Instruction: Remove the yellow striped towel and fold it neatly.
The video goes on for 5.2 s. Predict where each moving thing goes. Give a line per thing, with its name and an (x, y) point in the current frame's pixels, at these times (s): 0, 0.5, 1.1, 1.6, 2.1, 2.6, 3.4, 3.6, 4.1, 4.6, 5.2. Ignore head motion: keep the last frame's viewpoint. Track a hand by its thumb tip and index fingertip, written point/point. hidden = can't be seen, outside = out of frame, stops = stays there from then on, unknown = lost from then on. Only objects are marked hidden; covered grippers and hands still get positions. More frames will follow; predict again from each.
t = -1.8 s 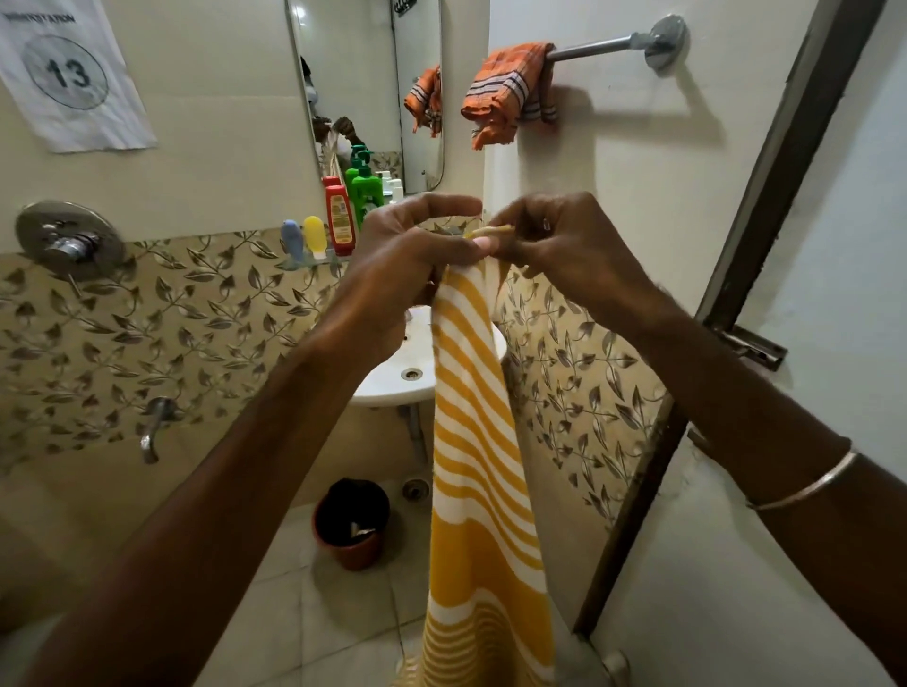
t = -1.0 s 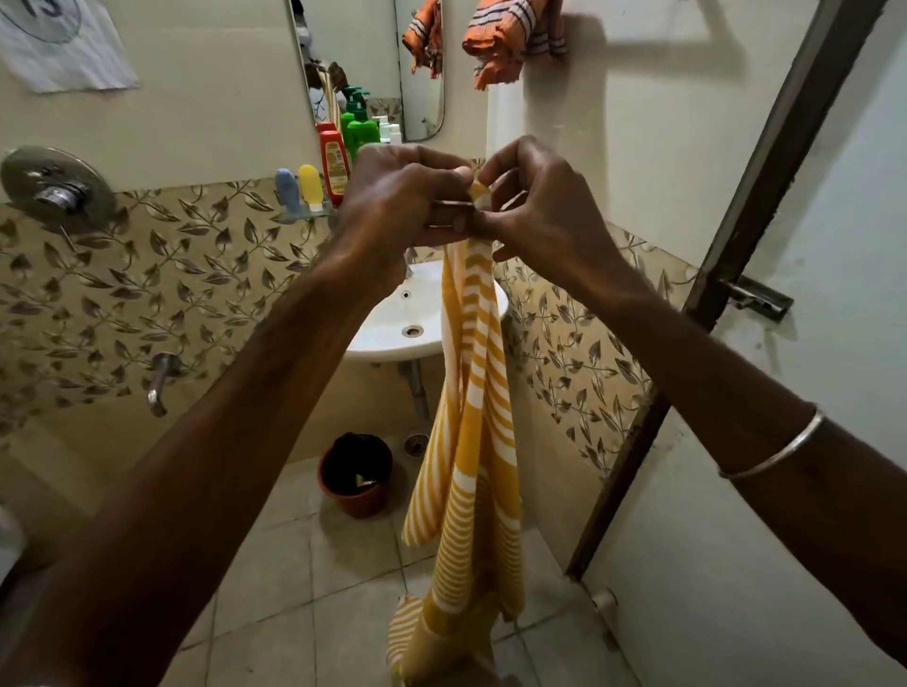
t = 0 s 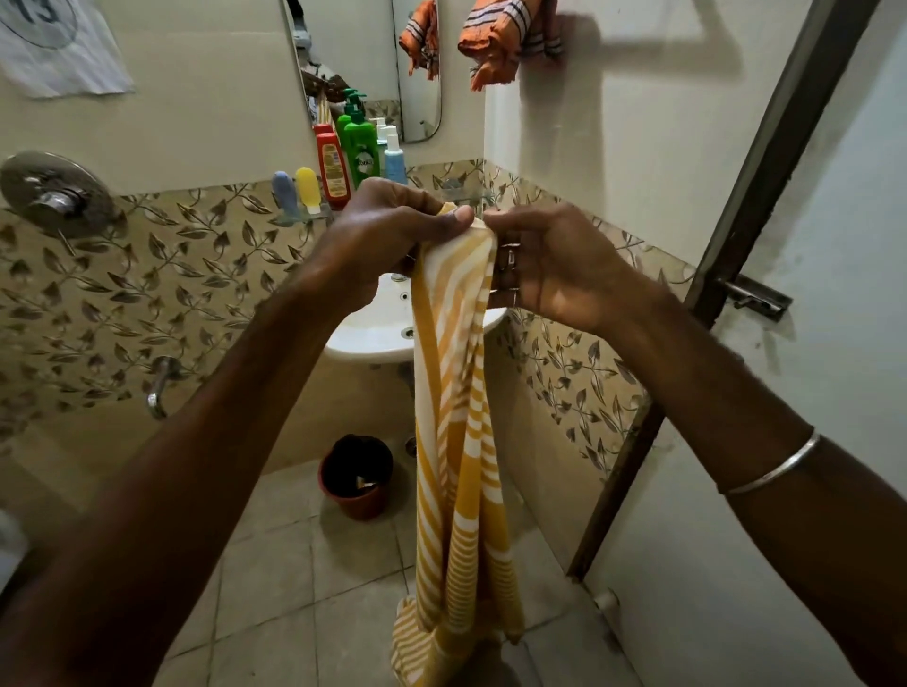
yellow and white striped towel: (456, 446) (447, 438) (453, 439) (442, 436) (448, 443) (473, 513) (451, 500) (442, 494) (440, 497) (433, 492) (430, 498)
left hand: (467, 212)/(464, 228) (441, 208)/(432, 223) (373, 213)/(373, 222) (336, 225)/(342, 230) (301, 230)/(305, 232) (503, 368)/(501, 344) (454, 349)/(450, 351) (414, 335)/(411, 338) (408, 338)/(403, 338) (361, 326)/(356, 326) (346, 339)/(334, 342)
right hand: (483, 221)/(462, 239) (472, 273)/(461, 298) (518, 355)/(516, 378) (547, 342)/(537, 365) (558, 339)/(548, 359) (504, 330)/(501, 362) (504, 368)/(499, 408) (510, 399)/(514, 422) (524, 392)/(525, 367) (549, 422)/(547, 400) (556, 405)/(555, 409)

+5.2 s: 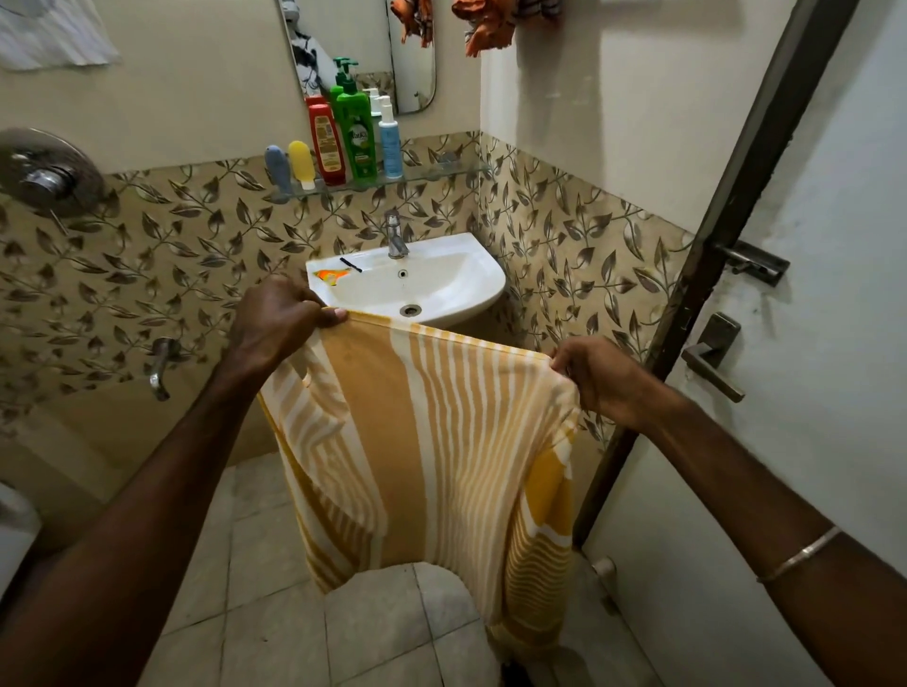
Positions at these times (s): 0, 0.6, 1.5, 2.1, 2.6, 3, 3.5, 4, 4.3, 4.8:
yellow and white striped towel: (432, 460) (468, 526) (457, 563) (488, 518) (497, 530) (493, 550) (487, 536) (481, 529) (486, 528) (513, 548)
left hand: (346, 307)/(333, 312) (488, 410)/(491, 402) (456, 491)/(455, 486) (462, 468)/(459, 461) (461, 477)/(458, 468) (452, 485)/(448, 479) (429, 480)/(429, 473) (419, 474)/(419, 466) (434, 484)/(419, 460) (515, 488)/(508, 486)
right hand: (554, 369)/(553, 372) (492, 390)/(486, 403) (488, 520)/(501, 519) (518, 478)/(526, 490) (535, 524)/(543, 510) (538, 493)/(532, 486) (546, 498)/(536, 500) (544, 473)/(535, 473) (534, 480)/(525, 482) (519, 488)/(517, 474)

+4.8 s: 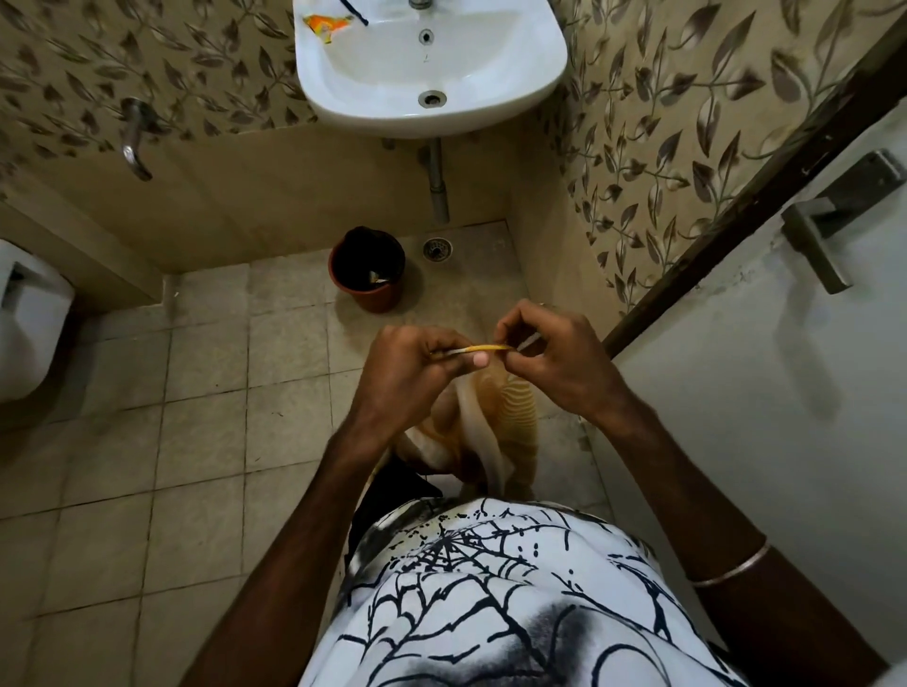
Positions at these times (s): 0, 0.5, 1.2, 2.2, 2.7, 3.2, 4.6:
yellow and white striped towel: (472, 421) (461, 414) (458, 393) (487, 410) (465, 386) (478, 389) (471, 386)
left hand: (488, 358)/(482, 353) (462, 343)/(462, 336) (407, 332)/(408, 329) (495, 346)/(490, 340) (436, 332)/(434, 320) (461, 357)/(444, 308) (442, 341)/(436, 335)
right hand: (498, 355)/(498, 339) (537, 339)/(535, 334) (567, 326)/(564, 315) (528, 341)/(530, 328) (556, 328)/(556, 317) (548, 327)/(541, 329) (558, 323)/(550, 314)

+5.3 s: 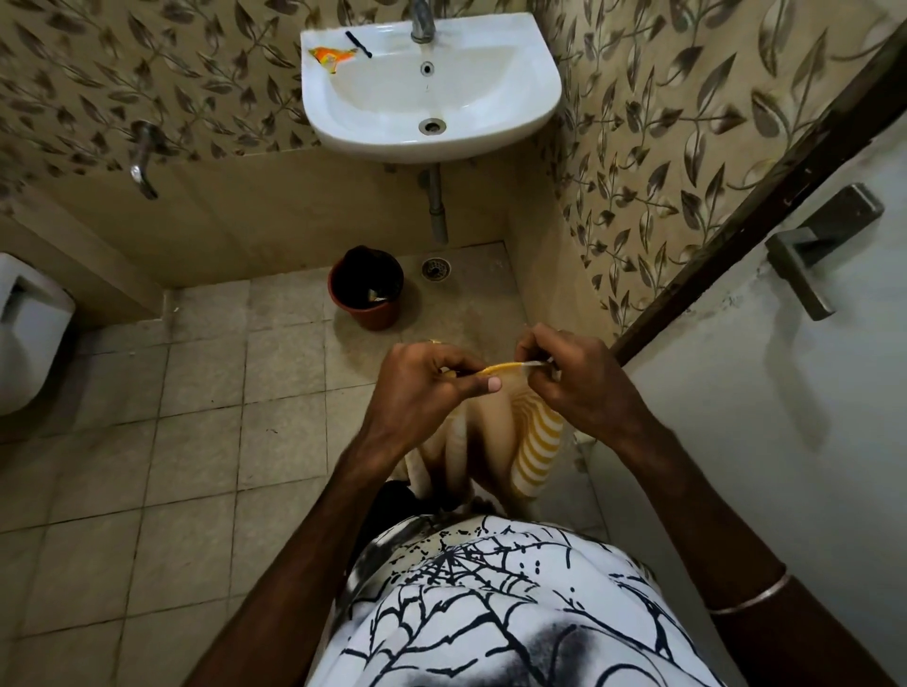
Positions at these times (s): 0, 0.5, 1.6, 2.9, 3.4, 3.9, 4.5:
yellow and white striped towel: (489, 432) (477, 414) (486, 427) (468, 419) (480, 431) (482, 422) (459, 426)
left hand: (498, 383)/(492, 374) (459, 365)/(455, 356) (486, 373)/(488, 369) (481, 324)/(473, 324) (470, 350)/(469, 328) (467, 353)/(465, 329) (461, 355)/(451, 330)
right hand: (533, 370)/(521, 359) (566, 353)/(556, 340) (522, 368)/(518, 358) (488, 387)/(488, 377) (477, 373)/(476, 352) (478, 357)/(493, 346) (474, 373)/(471, 349)

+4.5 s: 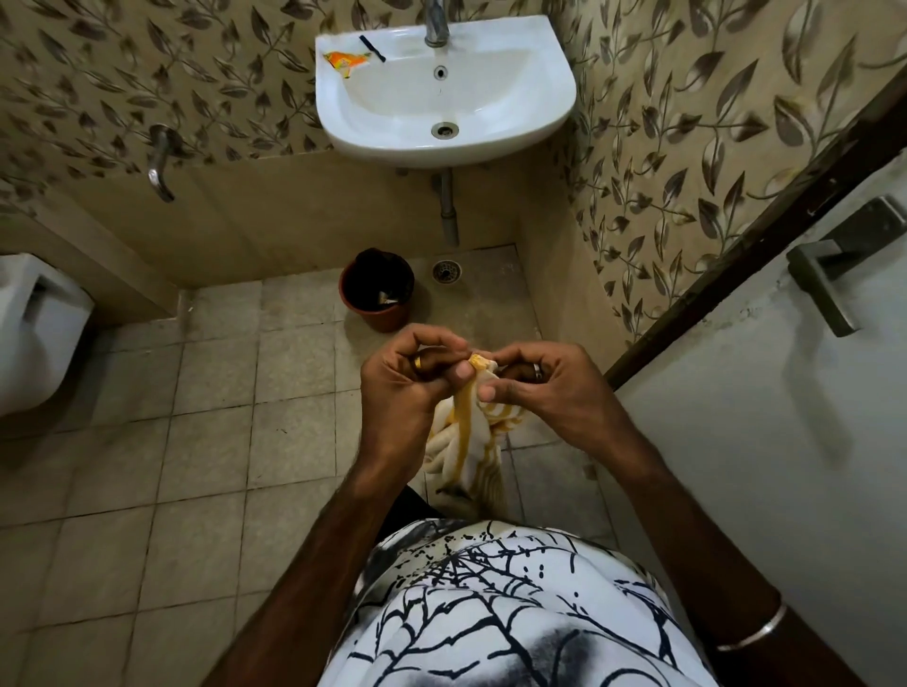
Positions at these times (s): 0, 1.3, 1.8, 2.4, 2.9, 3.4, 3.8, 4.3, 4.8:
yellow and white striped towel: (468, 442) (486, 430) (478, 414) (480, 415) (476, 438) (482, 438) (461, 430) (458, 430) (478, 457)
left hand: (470, 370)/(461, 345) (473, 344)/(475, 349) (436, 324)/(442, 322) (406, 312)/(418, 314) (513, 367)/(482, 329) (489, 375)/(485, 362) (435, 354)/(435, 342) (421, 359)/(418, 344) (504, 412)/(499, 372)
right hand: (483, 389)/(481, 363) (497, 372)/(482, 372) (511, 382)/(506, 373) (523, 389)/(519, 389) (502, 380)/(502, 380) (514, 387)/(502, 387) (523, 395)/(517, 384) (514, 396)/(506, 381) (493, 404)/(487, 394)

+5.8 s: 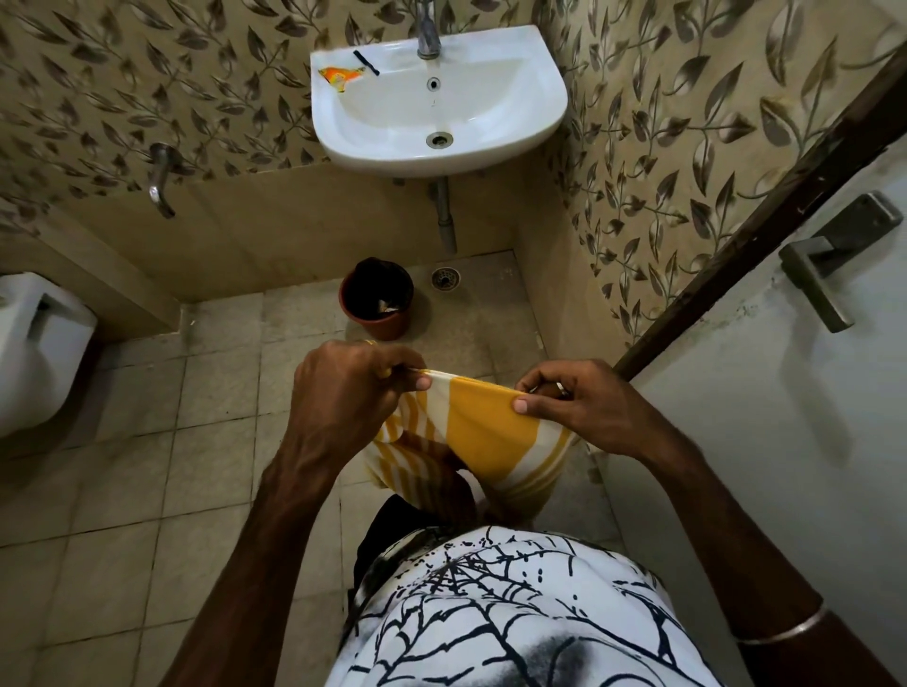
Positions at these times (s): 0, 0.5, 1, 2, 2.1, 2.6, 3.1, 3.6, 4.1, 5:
yellow and white striped towel: (468, 446) (487, 462) (481, 458) (485, 450) (484, 444) (478, 427) (474, 413) (490, 431) (473, 432) (468, 424)
left hand: (424, 378)/(425, 365) (489, 408)/(496, 377) (462, 411)/(463, 391) (489, 417)/(492, 379) (488, 395)/(481, 379) (467, 359)/(463, 350) (442, 343)/(435, 335) (499, 380)/(497, 354) (466, 367)/(465, 357) (456, 366)/(456, 355)
right hand: (516, 404)/(514, 394) (497, 411)/(492, 401) (508, 406)/(510, 400) (495, 394)/(488, 390) (499, 379)/(493, 386) (520, 374)/(515, 364) (526, 359)/(521, 353) (493, 368)/(490, 362) (519, 394)/(507, 375) (535, 381)/(517, 364)

